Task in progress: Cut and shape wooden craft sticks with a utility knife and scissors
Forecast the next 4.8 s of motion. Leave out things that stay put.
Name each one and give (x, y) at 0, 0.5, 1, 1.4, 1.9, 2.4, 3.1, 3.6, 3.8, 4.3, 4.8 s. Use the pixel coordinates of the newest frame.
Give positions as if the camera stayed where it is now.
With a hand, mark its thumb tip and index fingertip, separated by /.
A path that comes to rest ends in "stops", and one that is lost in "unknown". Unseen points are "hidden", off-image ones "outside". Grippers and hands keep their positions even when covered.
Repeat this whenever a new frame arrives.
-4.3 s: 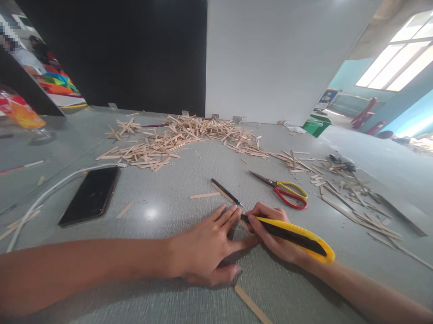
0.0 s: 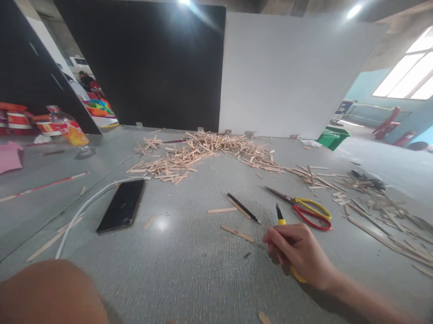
right hand: (265, 228)/(265, 250) (267, 230)/(271, 254) (268, 232)/(274, 256) (275, 222)/(265, 233) (280, 221)/(271, 215) (277, 219)/(268, 222) (285, 234)/(276, 220) (287, 221)/(265, 211) (292, 212)/(258, 205) (331, 220)/(254, 218) (316, 239)/(247, 229)

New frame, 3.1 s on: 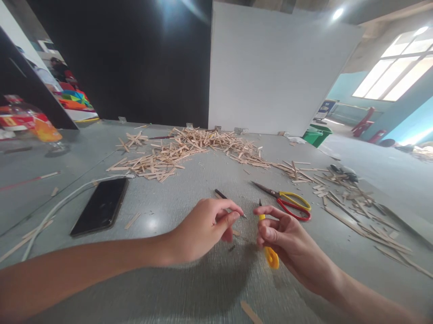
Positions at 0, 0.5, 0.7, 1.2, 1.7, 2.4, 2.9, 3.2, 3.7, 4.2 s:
yellow and black utility knife: (268, 249) (268, 249) (268, 249) (268, 249) (268, 249) (268, 249) (268, 249) (274, 219) (289, 208) (288, 234)
wooden craft stick: (236, 232) (236, 232) hidden hidden hidden hidden (227, 230) (227, 229) (237, 193) (237, 218)
left hand: (243, 213)/(246, 220) (239, 207)/(245, 217) (246, 220)/(251, 234) (253, 265)/(257, 272) (262, 290)/(239, 278) (256, 281)/(247, 281) (217, 230)/(220, 229) (214, 225)/(214, 230) (228, 189)/(217, 206) (227, 201)/(219, 217)
right hand: (261, 227)/(256, 214) (264, 215)/(246, 206) (269, 206)/(241, 201) (301, 211)/(234, 213) (290, 230)/(228, 224) (285, 230)/(232, 218) (284, 192)/(279, 219) (269, 226)/(267, 213) (294, 217)/(288, 206) (302, 244)/(296, 220)

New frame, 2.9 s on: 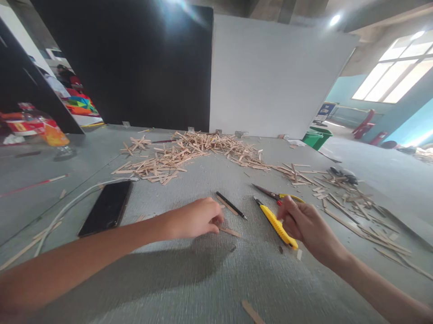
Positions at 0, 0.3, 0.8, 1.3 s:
yellow and black utility knife: (277, 225) (273, 221) (288, 210) (290, 236)
wooden craft stick: (229, 231) (228, 230) (238, 195) (237, 217)
left hand: (219, 231)/(221, 230) (216, 227)/(216, 231) (229, 191)/(219, 207) (228, 202)/(221, 217)
right hand: (282, 195)/(278, 221) (269, 227)/(267, 215) (291, 217)/(286, 207) (299, 243)/(292, 219)

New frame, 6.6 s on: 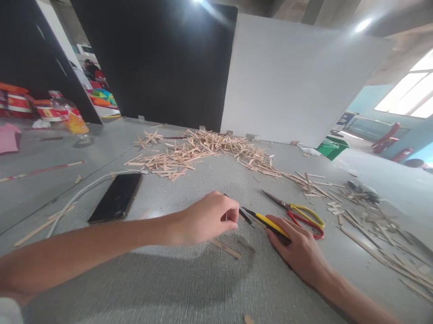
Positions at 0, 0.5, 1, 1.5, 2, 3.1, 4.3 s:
yellow and black utility knife: (270, 225) (271, 225) (277, 227) (270, 245) (269, 246) (270, 247) (269, 239)
wooden craft stick: (225, 248) (225, 248) (229, 248) (229, 243) (235, 238) (239, 239) (241, 239)
left hand: (237, 227)/(232, 230) (244, 193)/(236, 210) (225, 249)/(222, 239) (215, 239)/(216, 241) (227, 235)/(221, 240) stops
right hand: (269, 230)/(265, 218) (270, 230)/(264, 219) (275, 230)/(271, 218) (275, 249)/(259, 233) (274, 251)/(257, 235) (276, 252)/(258, 235) (274, 245)/(255, 235)

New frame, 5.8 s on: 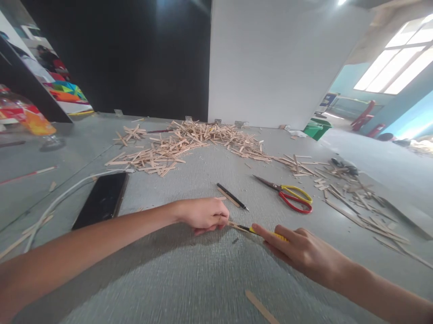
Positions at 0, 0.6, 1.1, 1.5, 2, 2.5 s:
yellow and black utility knife: (265, 234) (266, 232) (265, 230) (265, 228) (261, 226) (258, 224)
right hand: (273, 241)/(254, 225) (272, 238)/(252, 224) (271, 235)/(251, 223) (264, 233)/(248, 223) (268, 231)/(249, 225) (265, 225)/(247, 221)

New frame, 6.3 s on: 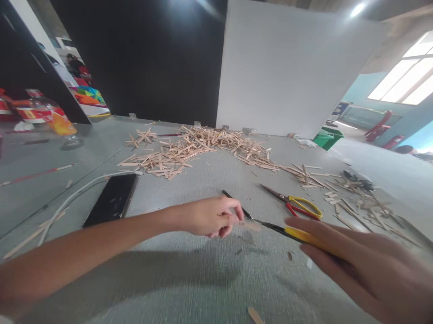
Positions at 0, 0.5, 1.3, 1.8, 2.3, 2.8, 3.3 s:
yellow and black utility knife: (304, 238) (264, 245) (264, 249) (264, 249) (266, 245) (269, 248) (254, 239)
wooden craft stick: (248, 225) (239, 235) stops
left hand: (240, 224)/(244, 228) (232, 230)/(226, 234) (232, 229)/(225, 233) (233, 230)/(225, 233) (233, 232)/(225, 233) (234, 233)/(222, 237) (234, 235)/(223, 237)
right hand: (311, 253)/(288, 222) (271, 251)/(252, 233) (273, 253)/(251, 235) (279, 257)/(254, 237) (277, 252)/(251, 235) (286, 259)/(252, 237) (279, 250)/(264, 255)

